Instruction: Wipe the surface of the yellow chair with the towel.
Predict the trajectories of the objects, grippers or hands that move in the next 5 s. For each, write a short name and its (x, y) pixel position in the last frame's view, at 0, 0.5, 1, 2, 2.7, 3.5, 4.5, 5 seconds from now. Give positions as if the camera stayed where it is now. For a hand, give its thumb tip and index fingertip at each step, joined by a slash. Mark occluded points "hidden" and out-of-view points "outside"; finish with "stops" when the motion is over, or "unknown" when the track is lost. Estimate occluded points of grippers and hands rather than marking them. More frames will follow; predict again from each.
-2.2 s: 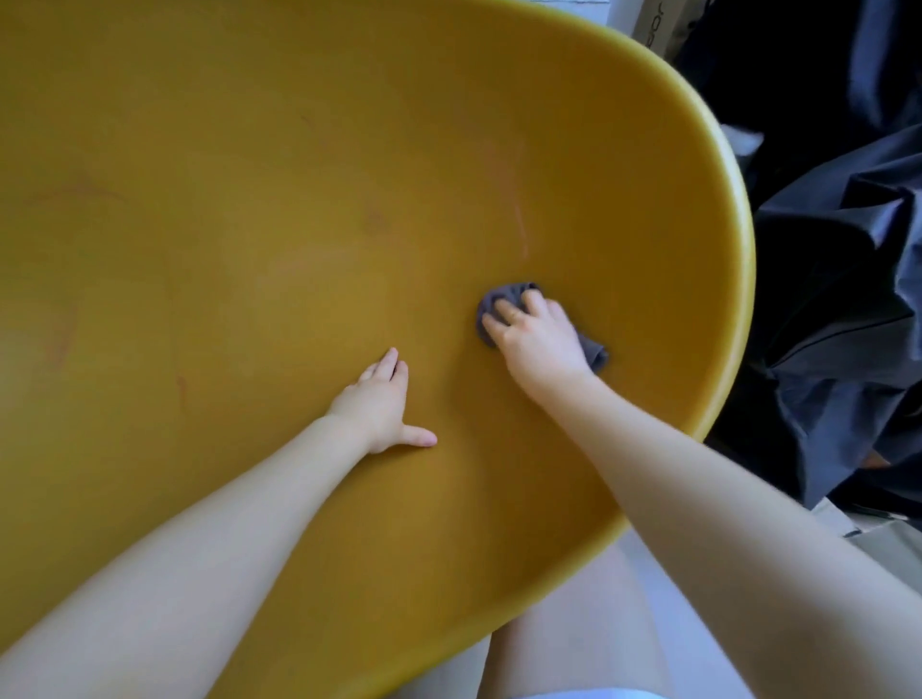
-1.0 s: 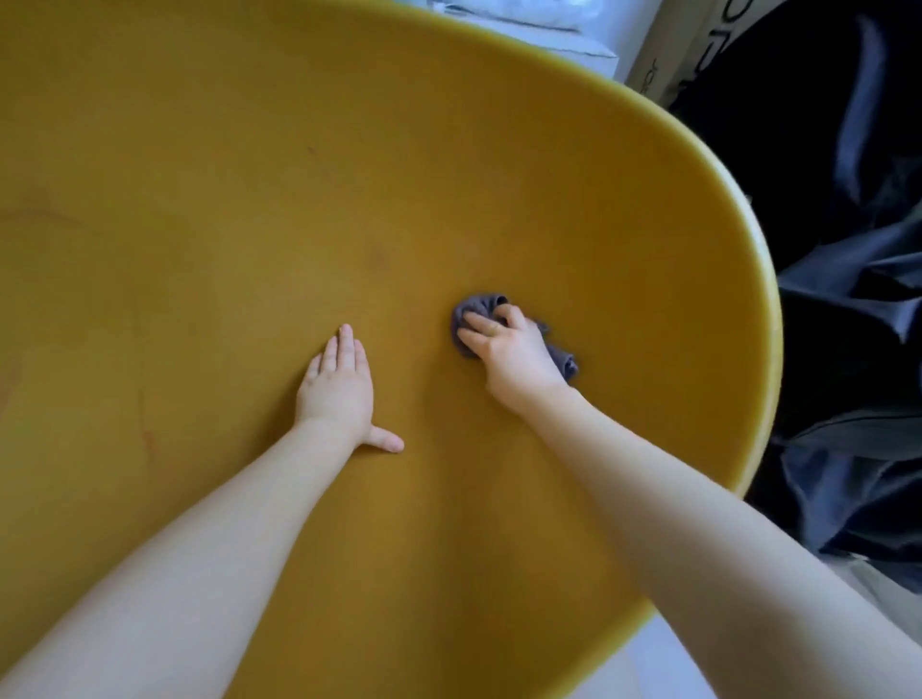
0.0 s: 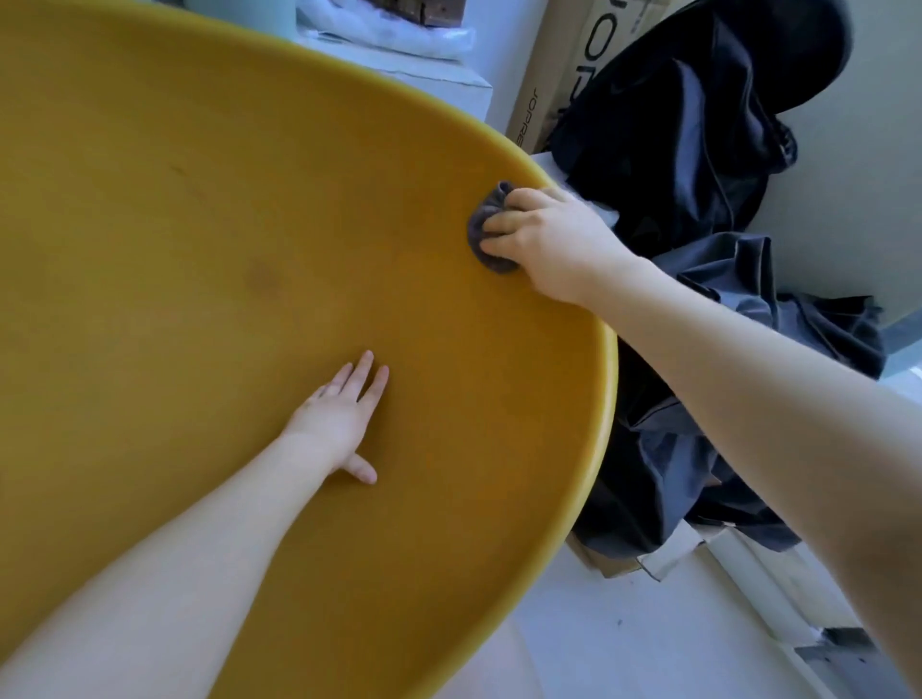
gray-blue towel: (504, 226) (507, 372) (408, 296) (332, 347) (353, 270) (380, 248) (366, 209) (267, 330)
left hand: (378, 471)/(387, 356) (379, 474)/(383, 361) (242, 452)/(213, 337) (221, 474)/(197, 355) (222, 472)/(198, 353) (221, 472)/(198, 354) (184, 395)/(162, 254) (179, 392)/(162, 255)
right hand: (510, 244)/(493, 245) (497, 396)/(473, 372) (380, 305)/(371, 260) (311, 357)/(301, 332) (340, 290)/(330, 261) (365, 269)/(352, 230) (350, 229)/(344, 202) (255, 350)/(233, 328)

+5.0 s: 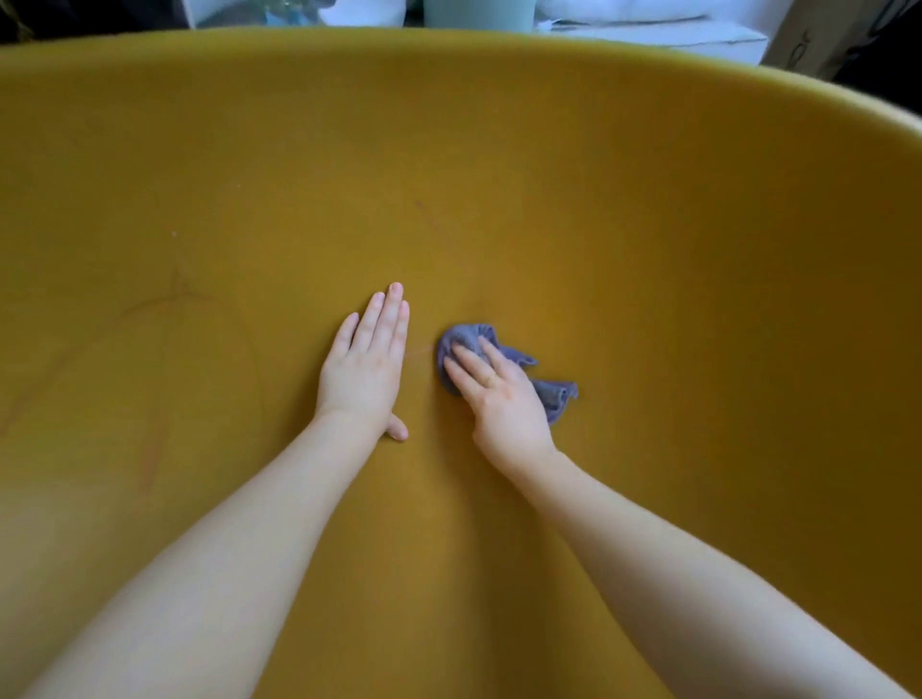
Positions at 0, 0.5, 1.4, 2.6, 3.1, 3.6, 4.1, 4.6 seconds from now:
gray-blue towel: (487, 366) (522, 293) (381, 397) (399, 370) (426, 265) (494, 207) (395, 196) (377, 244)
left hand: (406, 428)/(398, 292) (410, 427)/(352, 302) (346, 456)/(299, 333) (348, 454)/(295, 334) (350, 454)/(295, 334) (335, 343)/(288, 210) (332, 335)/(276, 195) (334, 335)/(283, 196)
right hand: (478, 390)/(452, 361) (517, 330)/(490, 286) (360, 426)/(352, 399) (418, 414)/(371, 374) (394, 321)/(412, 260) (494, 242)/(484, 190) (402, 224)/(373, 183) (347, 263)/(341, 237)

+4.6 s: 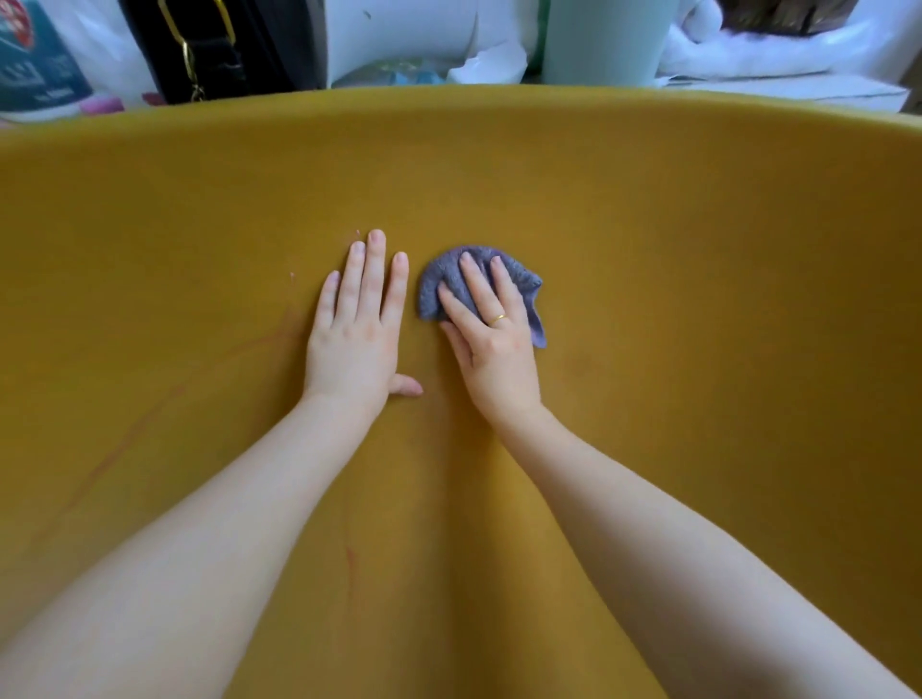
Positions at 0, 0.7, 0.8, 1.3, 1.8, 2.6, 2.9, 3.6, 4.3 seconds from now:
gray-blue towel: (480, 291) (499, 371) (566, 301) (503, 432) (554, 434) (431, 533) (347, 672) outside (315, 658)
left hand: (426, 381)/(396, 242) (426, 384)/(394, 244) (427, 382)/(395, 245) (437, 398)/(396, 278) (471, 515)/(431, 391) outside/(139, 672) outside/(142, 672) outside/(155, 673) outside/(189, 642)
right hand: (449, 310)/(444, 283) (506, 396)/(487, 381) (573, 327)/(549, 310) (522, 457)/(494, 438) (553, 477)/(522, 431) (445, 554)/(403, 520) outside/(308, 674) outside (324, 696)/(293, 664)

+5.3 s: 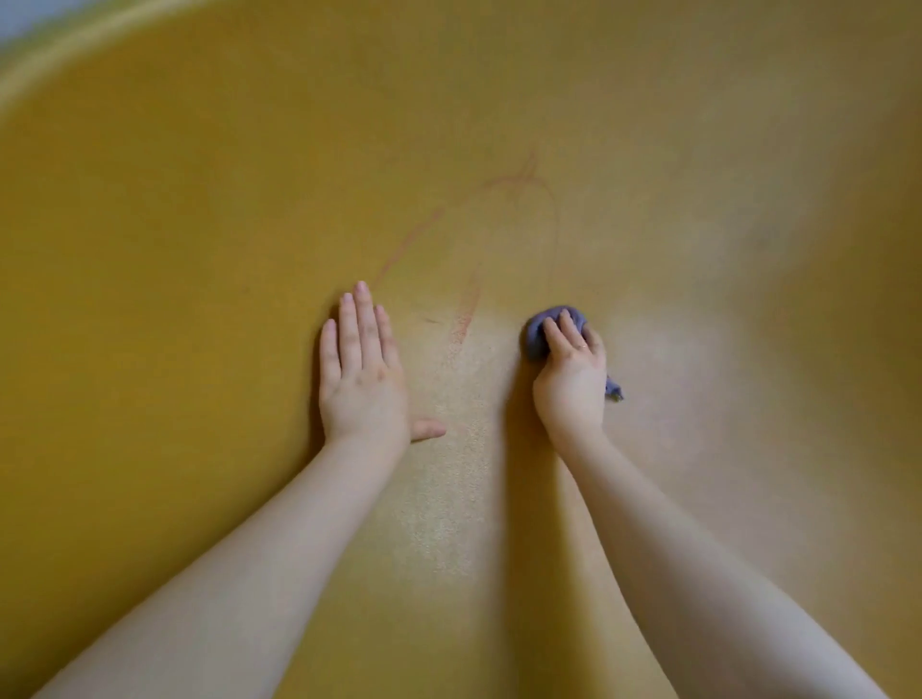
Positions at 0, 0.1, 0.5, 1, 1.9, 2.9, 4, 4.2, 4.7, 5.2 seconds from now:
gray-blue towel: (562, 344) (490, 368) (528, 335) (493, 325) (292, 195) (383, 409) (202, 363) (279, 183) (292, 270) (358, 306)
left hand: (450, 416)/(364, 293) (422, 410)/(325, 283) (399, 408)/(314, 284) (359, 407)/(276, 265) (256, 328)/(183, 198) (170, 367)/(160, 275) (116, 429)/outside (131, 402)/(21, 251) (238, 288)/(189, 148) (229, 272)/(189, 139)
right hand: (564, 356)/(550, 316) (496, 380)/(474, 342) (538, 342)/(515, 309) (491, 331)/(475, 300) (304, 219)/(266, 168) (378, 374)/(350, 331) (217, 380)/(161, 332) (302, 234)/(266, 155) (308, 297)/(269, 239) (366, 318)/(312, 279)

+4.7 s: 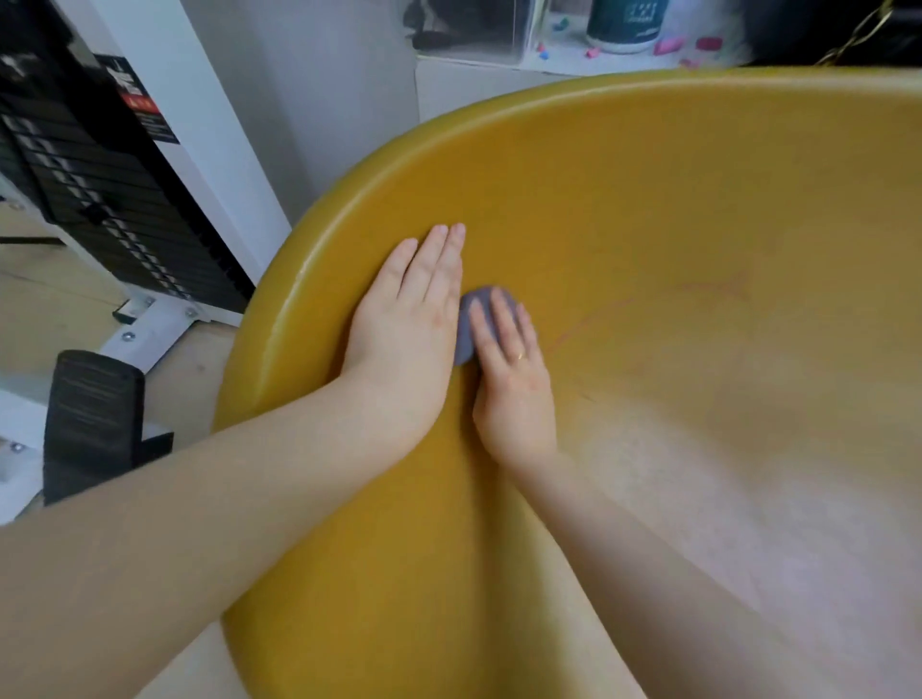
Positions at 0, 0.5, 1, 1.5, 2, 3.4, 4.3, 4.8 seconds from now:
gray-blue towel: (488, 327) (531, 371) (546, 171) (545, 247) (580, 426) (593, 342) (610, 277) (623, 376)
left hand: (453, 341)/(460, 226) (451, 326)/(463, 220) (463, 322)/(466, 217) (457, 321)/(470, 218) (465, 371)/(492, 255) (523, 386)/(528, 259) (532, 394)/(531, 267) (546, 397)/(556, 277)
right hand: (495, 354)/(477, 297) (534, 383)/(498, 337) (547, 214)/(533, 143) (552, 282)/(528, 225) (581, 444)/(542, 392) (597, 362)/(568, 315) (598, 289)/(594, 253) (611, 384)/(595, 347)

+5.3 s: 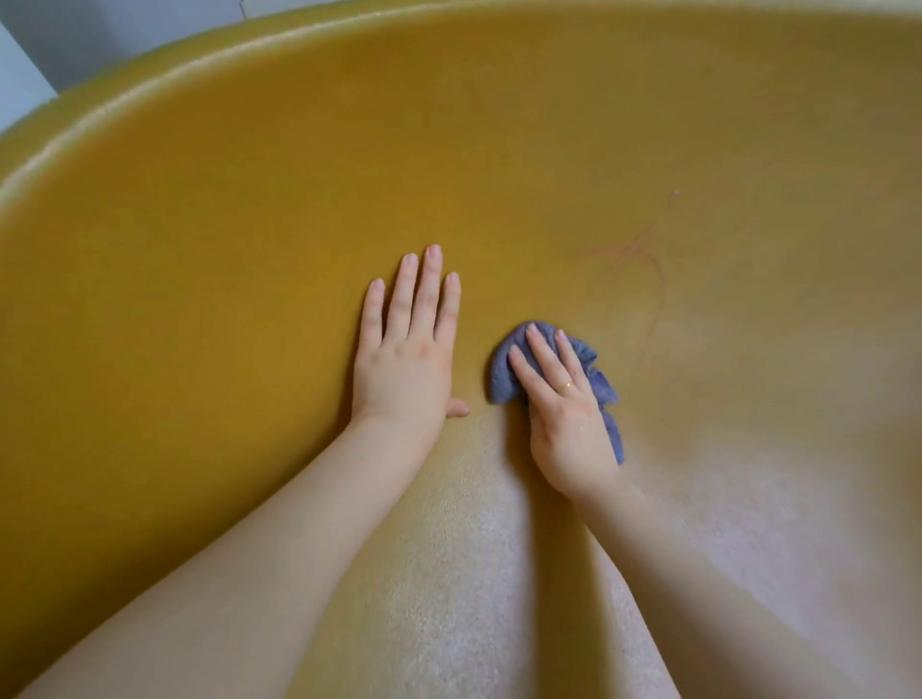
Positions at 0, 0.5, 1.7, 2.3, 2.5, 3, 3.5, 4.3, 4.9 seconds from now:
gray-blue towel: (550, 375) (571, 262) (527, 418) (611, 383) (577, 442) (694, 311) (696, 253) (663, 260) (708, 185)
left hand: (467, 391)/(451, 255) (483, 392)/(460, 256) (449, 431)/(451, 283) (466, 429)/(473, 289) (490, 431)/(480, 288) (515, 428)/(516, 285) (516, 428)/(519, 288) (507, 356)/(489, 205) (517, 358)/(491, 205)
right hand: (539, 385)/(514, 345) (566, 295)/(541, 243) (508, 429)/(494, 386) (603, 406)/(576, 352) (575, 459)/(533, 421) (688, 341)/(663, 289) (696, 280)/(666, 229) (637, 281)/(629, 229) (698, 206)/(684, 152)

